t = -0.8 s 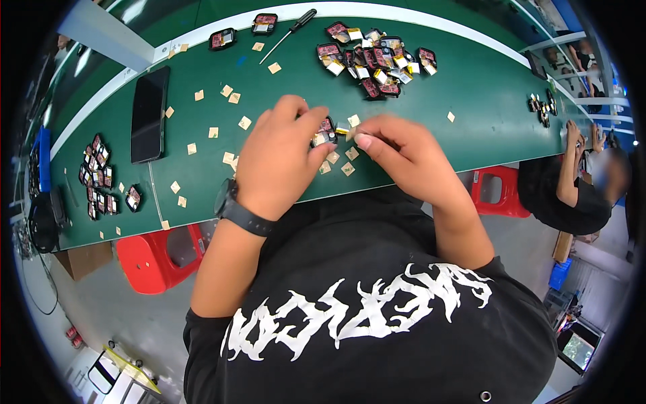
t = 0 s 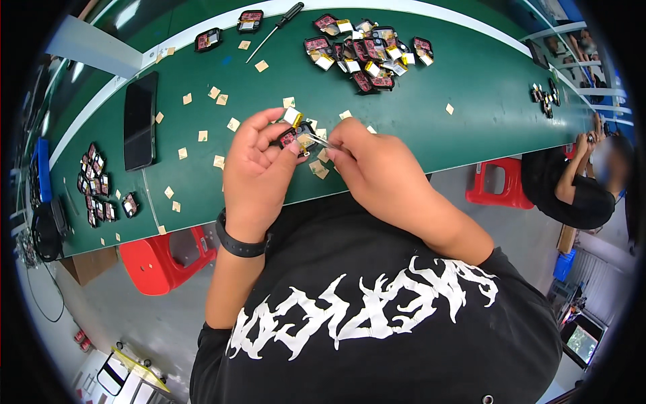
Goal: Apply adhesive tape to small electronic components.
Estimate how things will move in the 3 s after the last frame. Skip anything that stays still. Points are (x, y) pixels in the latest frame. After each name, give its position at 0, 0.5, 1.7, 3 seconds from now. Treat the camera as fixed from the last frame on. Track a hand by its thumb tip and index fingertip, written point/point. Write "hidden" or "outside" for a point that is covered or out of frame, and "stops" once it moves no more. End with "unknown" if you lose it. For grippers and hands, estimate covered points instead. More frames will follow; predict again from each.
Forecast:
small black electronic module with attached battery: (297, 135) (294, 138) (290, 141) (297, 160)
left hand: (294, 143)/(282, 111) (291, 147)/(270, 110) (289, 148)/(278, 131) (303, 170)/(306, 150)
right hand: (336, 154)/(341, 143) (330, 154)/(338, 146) (307, 153)/(312, 152) (303, 160)/(316, 155)

